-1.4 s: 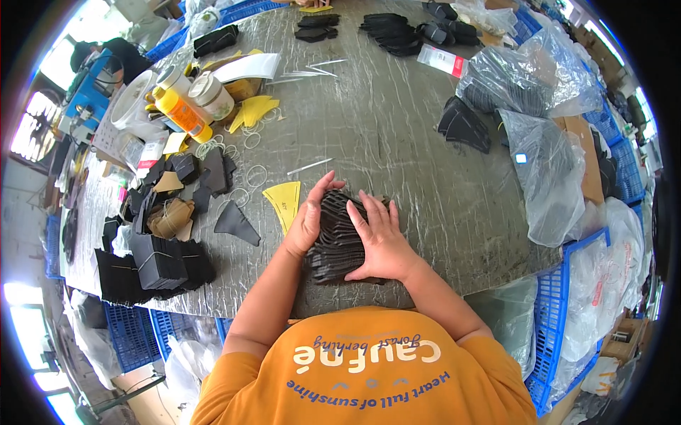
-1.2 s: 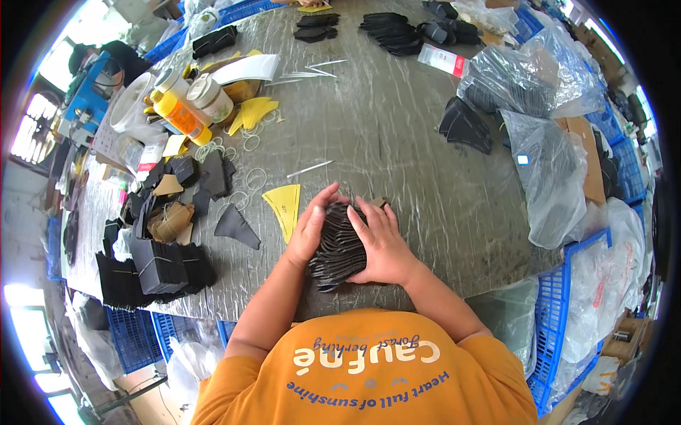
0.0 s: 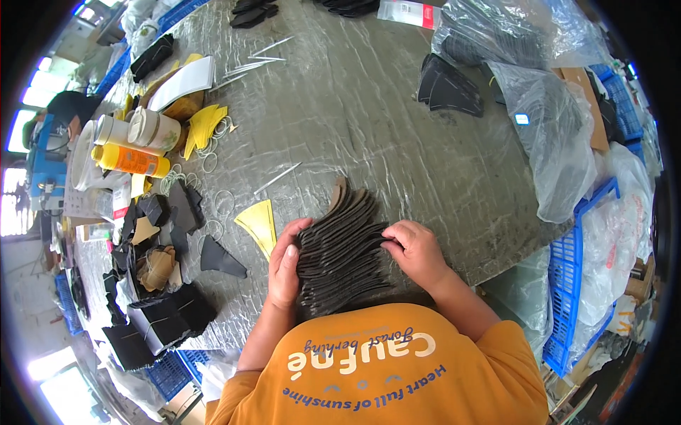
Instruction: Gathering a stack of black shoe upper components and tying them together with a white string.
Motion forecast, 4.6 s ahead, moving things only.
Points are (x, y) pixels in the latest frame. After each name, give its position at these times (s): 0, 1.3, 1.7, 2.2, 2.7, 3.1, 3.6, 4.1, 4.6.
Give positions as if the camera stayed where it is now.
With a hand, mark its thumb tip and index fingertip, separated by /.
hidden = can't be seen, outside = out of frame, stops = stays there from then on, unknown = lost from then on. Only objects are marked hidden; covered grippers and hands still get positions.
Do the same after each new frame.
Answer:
left hand: (297, 250)/(305, 224) (308, 252)/(315, 224) (306, 249)/(314, 223) (308, 251)/(315, 224) (311, 254)/(317, 224) (296, 281)/(307, 224) (307, 285)/(309, 231) (306, 286)/(312, 235) (289, 283)/(300, 233)
right hand: (385, 246)/(387, 236) (373, 248)/(372, 243) (383, 234)/(384, 230) (377, 246)/(373, 239) (371, 250)/(369, 245) (369, 259)/(373, 254) (367, 261)/(368, 255) (373, 254)/(370, 248) (365, 240)/(345, 222)

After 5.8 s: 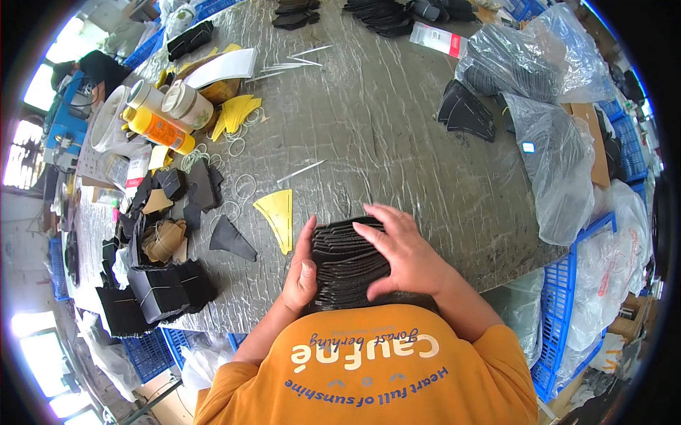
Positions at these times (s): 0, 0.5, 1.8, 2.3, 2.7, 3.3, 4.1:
large stack of black shoe upper pieces: (347, 262) (340, 271) (399, 197) (405, 206) (417, 209) (410, 213) (380, 239)
white elastic string: hidden hidden hidden (346, 216) (354, 215) (381, 236) hidden
left hand: (306, 266)/(313, 221) (305, 260)/(324, 227) (265, 187)/(261, 174) (339, 202)/(339, 203) (358, 217)/(354, 216) (381, 235)/(379, 234) (361, 231)/(374, 223)
right hand: (368, 280)/(360, 234) (357, 297)/(342, 239) (408, 236)/(399, 181) (448, 212)/(409, 189) (459, 222)/(420, 193) (447, 229)/(410, 203) (390, 263)/(398, 192)

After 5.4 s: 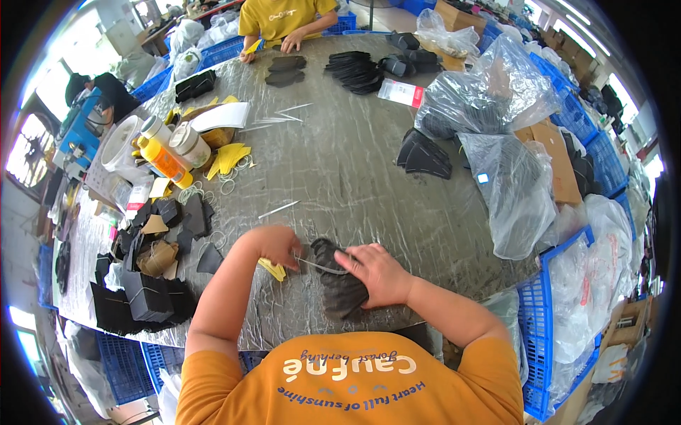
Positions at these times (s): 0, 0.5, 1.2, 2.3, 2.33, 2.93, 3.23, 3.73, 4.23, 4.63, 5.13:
large stack of black shoe upper pieces: (338, 278) (346, 242) (316, 297) (358, 216) (356, 216) (386, 212) (404, 224) (521, 289) (531, 281) (503, 232) (493, 258)
white elastic string: (319, 267) (335, 259) (319, 297) (352, 225) (350, 225) (388, 230) (417, 253) (520, 288) (532, 280) (503, 222) hidden
translucent plastic bag: (513, 189) (513, 189) (513, 189) (513, 189) (513, 189) (513, 189) (513, 189) (513, 189) (510, 173) (518, 168) (528, 182)
left hand: (290, 272)/(300, 249) (310, 268)/(316, 262) (363, 260)/(366, 260) (331, 246)/(329, 244) (331, 244)/(328, 241) (352, 239)/(358, 225) (370, 254)/(376, 220) (447, 245)/(459, 229) (502, 200)/(500, 199) (511, 175)/(503, 185) (521, 234)/(516, 232)
right hand: (361, 302)/(335, 254) (348, 267)/(357, 210) (364, 334)/(312, 288) (354, 245)/(375, 194) (354, 244)/(374, 194) (379, 242)/(403, 200) (395, 256)/(434, 214) (545, 316)/(541, 269) (559, 295)/(541, 249) (525, 223)/(511, 212) (513, 228)/(501, 225)

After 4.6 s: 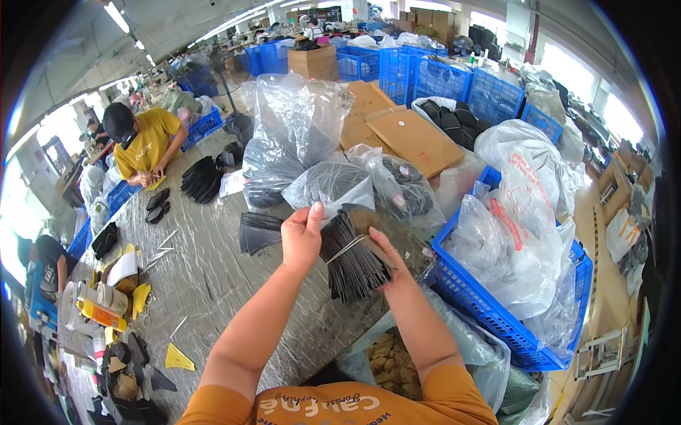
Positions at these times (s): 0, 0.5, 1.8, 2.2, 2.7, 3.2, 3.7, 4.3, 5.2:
large stack of black shoe upper pieces: (353, 256) (353, 287) (312, 249) (328, 267) hidden hidden hidden hidden hidden
translucent plastic bag: (331, 189) (331, 202) (311, 222) (318, 231) (317, 240) stops
small stack of black shoe upper pieces: (260, 232) (260, 232) (260, 232) (260, 232) (273, 228) (248, 324) (238, 348) (238, 375) (233, 367)
left hand: (317, 206)/(322, 217) (355, 253)/(350, 254) (262, 252)/(254, 239) (283, 274)/(263, 252) (272, 241)/(253, 208) (253, 346)/(227, 301) (241, 363)/(223, 327) (231, 376)/(237, 372) (241, 392)/(236, 374)
right hand: (373, 232)/(351, 232) (360, 246)/(342, 253) (309, 255)/(327, 233) (322, 284)/(335, 260) (285, 352)/(278, 348) (266, 349)/(259, 314) (258, 364)/(241, 324) (259, 375)/(230, 359) (260, 377)/(247, 374)

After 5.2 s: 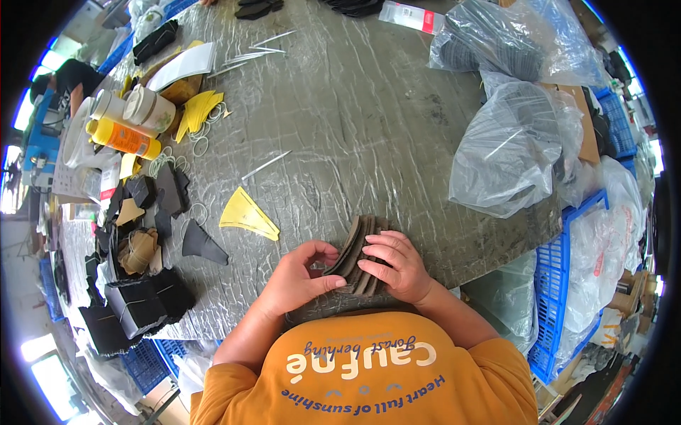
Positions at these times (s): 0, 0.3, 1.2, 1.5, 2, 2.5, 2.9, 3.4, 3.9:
left hand: (340, 287)/(334, 255) (326, 272)/(330, 252) (335, 281)/(335, 258) (326, 276)/(334, 255) (334, 287)/(336, 260) (337, 291)/(338, 264) (343, 289)/(336, 262) (329, 269)/(338, 258) (341, 292)/(339, 258)

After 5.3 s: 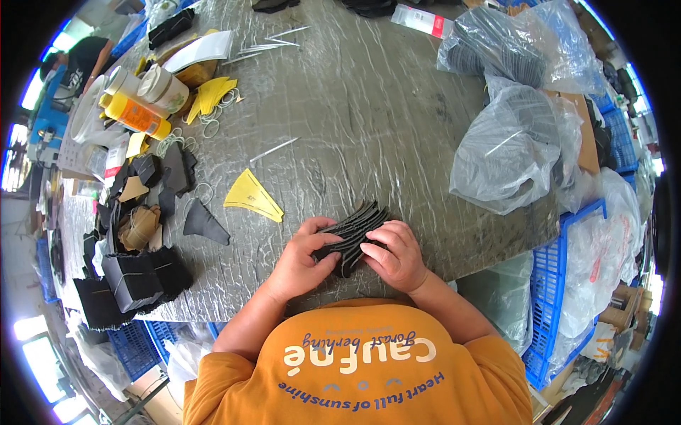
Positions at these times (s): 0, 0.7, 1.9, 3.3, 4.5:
small stack of black shoe upper pieces: (352, 237) (345, 229) (379, 246) stops
left hand: (333, 259)/(339, 241) (336, 267)/(320, 200) (365, 242)/(357, 205) (364, 243)/(348, 200) (368, 258)/(347, 205)
right hand: (367, 255)/(363, 246) (357, 256)/(356, 202) (403, 240)/(357, 234) (392, 251)/(353, 235) (390, 263)/(356, 237)

